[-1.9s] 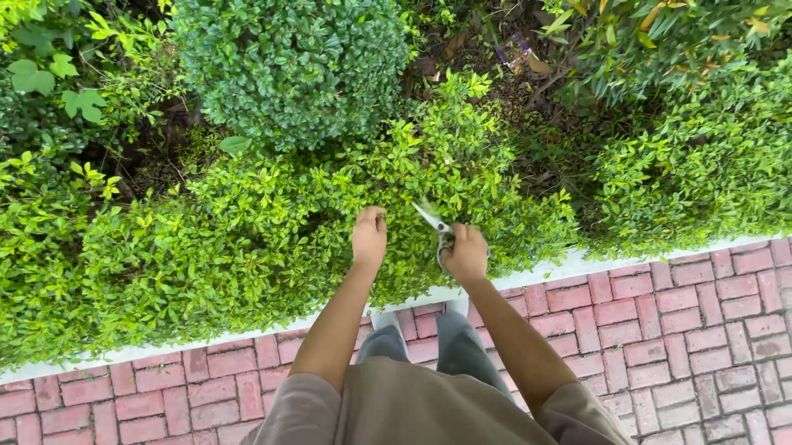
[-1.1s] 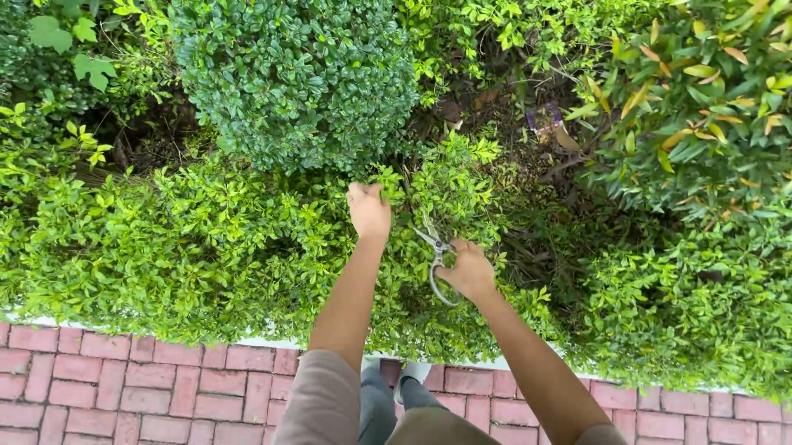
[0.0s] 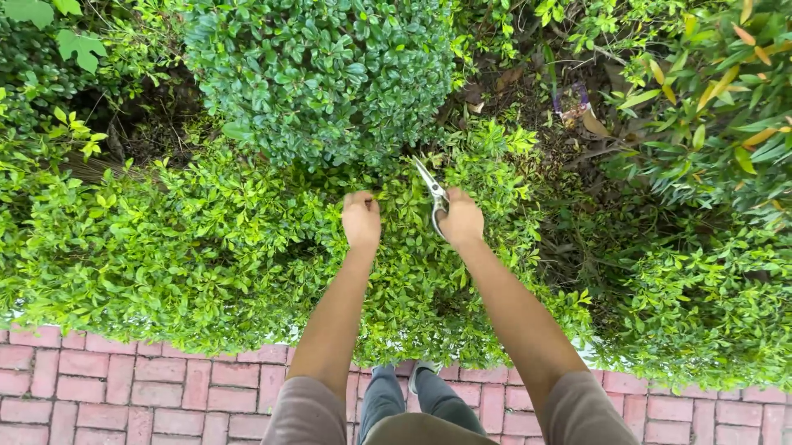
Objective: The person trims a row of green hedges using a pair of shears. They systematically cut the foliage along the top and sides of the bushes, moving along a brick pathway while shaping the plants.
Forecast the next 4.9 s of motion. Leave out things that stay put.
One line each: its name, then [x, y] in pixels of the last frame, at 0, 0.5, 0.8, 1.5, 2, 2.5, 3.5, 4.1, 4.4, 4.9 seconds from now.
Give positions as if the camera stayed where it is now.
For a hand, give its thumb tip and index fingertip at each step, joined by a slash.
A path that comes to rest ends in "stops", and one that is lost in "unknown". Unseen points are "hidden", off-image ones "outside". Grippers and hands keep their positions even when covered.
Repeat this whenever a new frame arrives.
silver metal garden shears: [437, 192] [508, 166] [507, 152] [514, 164] [523, 159] [516, 152] [471, 298] [482, 323] [494, 351] [480, 345]
left hand: [375, 202]/[371, 198] [404, 235]/[402, 215] [412, 240]/[408, 217] [412, 245]/[410, 223] [415, 247]/[412, 226] [413, 250]/[410, 230] [423, 231]/[427, 231] [415, 270]/[425, 261] [472, 347]/[476, 330] [420, 339]/[419, 308]
right hand: [442, 211]/[445, 195] [493, 182]/[531, 162] [511, 167]/[521, 162] [511, 163]/[513, 162] [519, 157]/[514, 160] [512, 174]/[525, 147] [473, 319]/[479, 294] [476, 349]/[487, 325] [486, 377]/[495, 355] [474, 369]/[488, 347]

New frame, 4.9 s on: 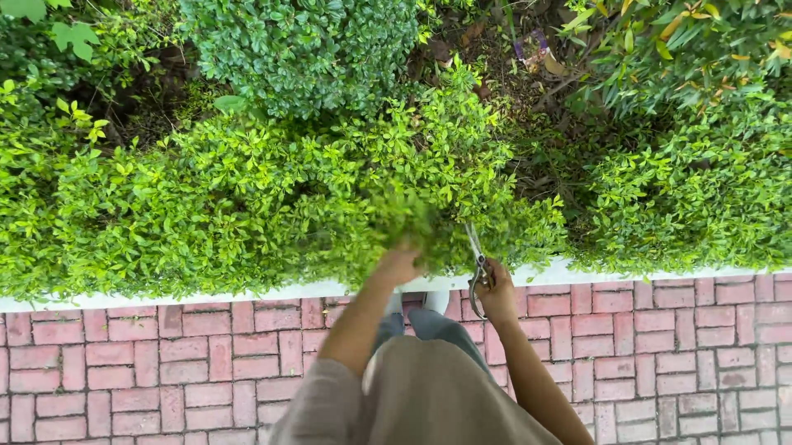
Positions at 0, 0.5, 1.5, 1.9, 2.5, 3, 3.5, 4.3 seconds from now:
silver metal garden shears: [480, 261] [481, 244] [468, 194] [459, 201] [463, 217] [502, 274] [478, 239] [462, 236]
left hand: [427, 269]/[422, 245] [439, 202]/[448, 187] [440, 188]/[443, 182] [428, 188]/[431, 182] [387, 206]/[391, 197] [433, 229]/[436, 217] [453, 221]/[451, 221] [437, 215]/[436, 213]
right hand: [478, 282]/[488, 261] [479, 264]/[491, 240] [482, 207]/[479, 184] [470, 216]/[468, 193] [465, 238]/[474, 214] [500, 291]/[513, 270] [485, 253]/[492, 234] [471, 255]/[472, 238]

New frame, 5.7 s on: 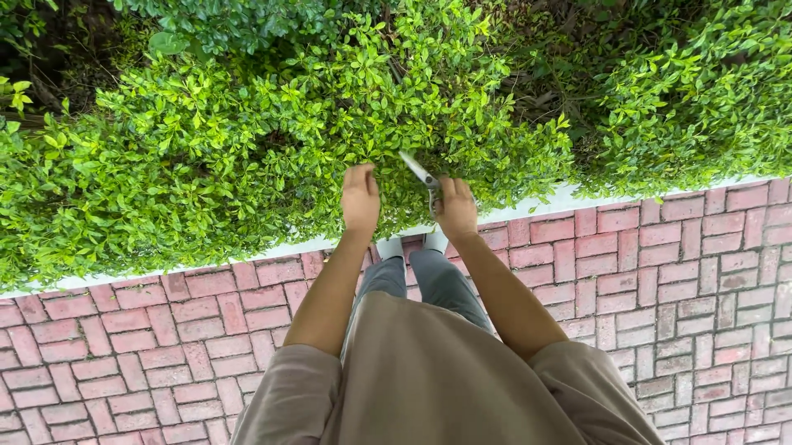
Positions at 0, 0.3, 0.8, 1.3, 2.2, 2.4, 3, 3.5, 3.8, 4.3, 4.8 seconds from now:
silver metal garden shears: [431, 183] [482, 200] [453, 231] [371, 202] [371, 194] [374, 191] [359, 199] [345, 195] [342, 193] [393, 197] [347, 203]
left hand: [369, 176]/[370, 167] [359, 248]/[370, 253] [341, 195]/[361, 178] [337, 202]/[351, 189] [337, 202]/[351, 189] [336, 202]/[350, 189] [339, 199]/[353, 184] [340, 200]/[350, 186] [342, 200]/[350, 187] [292, 257]/[309, 247] [314, 199]/[321, 194]
right hand: [438, 204]/[441, 179] [475, 220]/[488, 198] [446, 253]/[460, 227] [379, 226]/[379, 194] [381, 213]/[378, 188] [388, 211]/[383, 186] [376, 215]/[365, 192] [365, 208]/[352, 186] [361, 204]/[349, 183] [403, 215]/[399, 193] [358, 224]/[352, 190]

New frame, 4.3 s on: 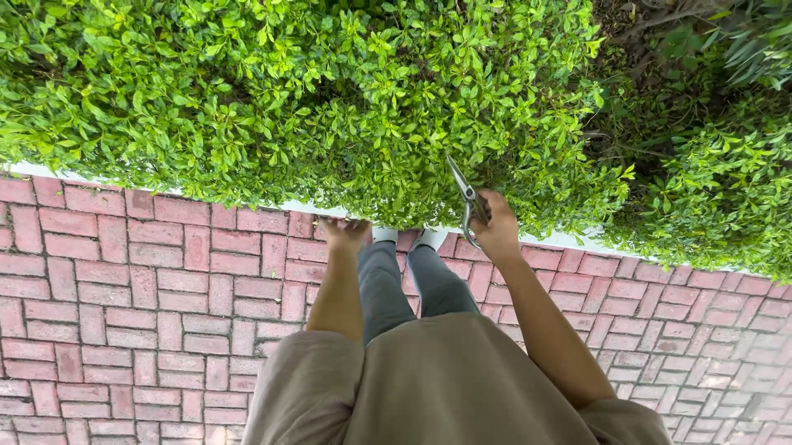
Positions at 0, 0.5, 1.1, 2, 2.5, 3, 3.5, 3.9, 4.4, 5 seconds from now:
silver metal garden shears: [470, 195] [420, 185] [398, 162] [418, 114] [503, 177] [492, 204] [472, 176] [474, 176] [455, 189] [448, 182]
left hand: [322, 217]/[339, 212] [362, 164]/[372, 161] [363, 160]/[379, 147] [358, 170]/[376, 157] [341, 234]/[352, 235] [412, 165]/[436, 156] [406, 168]/[432, 163] [404, 165]/[428, 159] [404, 167]/[425, 160] [403, 170]/[422, 164]
right hand: [473, 217]/[479, 194] [423, 210]/[432, 174] [416, 182]/[411, 153] [423, 142]/[434, 114] [494, 200]/[507, 180] [490, 226]/[502, 197] [483, 194]/[485, 168] [477, 199]/[487, 171] [462, 213]/[467, 186] [454, 204]/[458, 178]

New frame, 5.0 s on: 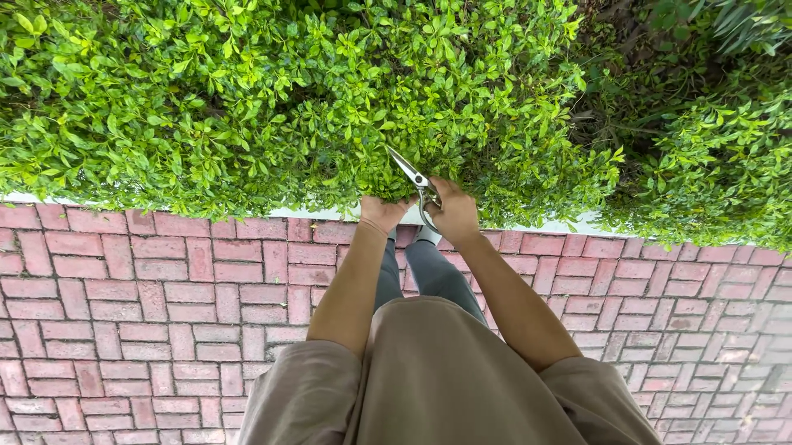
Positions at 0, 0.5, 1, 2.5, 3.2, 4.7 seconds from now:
silver metal garden shears: [422, 183] [435, 148] [466, 140] [512, 196] [504, 185] [530, 172]
left hand: [378, 172]/[397, 165] [375, 172]/[397, 164] [377, 174]/[400, 169] [457, 167]/[481, 158] [452, 175]/[471, 166] [447, 176]/[468, 170]
right hand: [430, 205]/[432, 178] [445, 172]/[449, 145] [466, 166]/[477, 139] [522, 214]/[526, 188] [504, 212]/[520, 178] [536, 195]/[545, 170]

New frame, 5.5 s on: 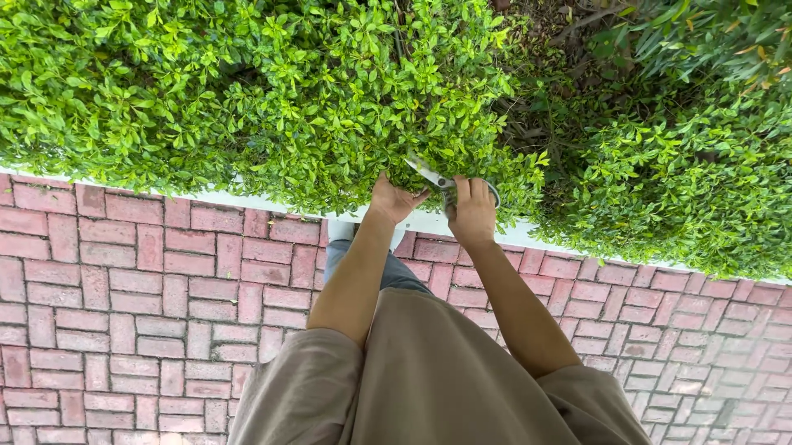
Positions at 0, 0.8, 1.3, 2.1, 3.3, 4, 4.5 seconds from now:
silver metal garden shears: [444, 184] [439, 132] [426, 100] [420, 144] [426, 162] [413, 164] [405, 156]
left hand: [388, 168]/[411, 160] [390, 171]/[409, 165] [385, 168]/[405, 167] [329, 165]/[318, 160] [346, 94]/[374, 117] [328, 105]/[380, 113] [322, 106]/[377, 105]
right hand: [452, 204]/[456, 174] [454, 158]/[455, 126] [436, 124]/[442, 92] [426, 169]/[434, 144] [414, 189]/[436, 159] [407, 192]/[424, 157] [410, 181]/[414, 152]

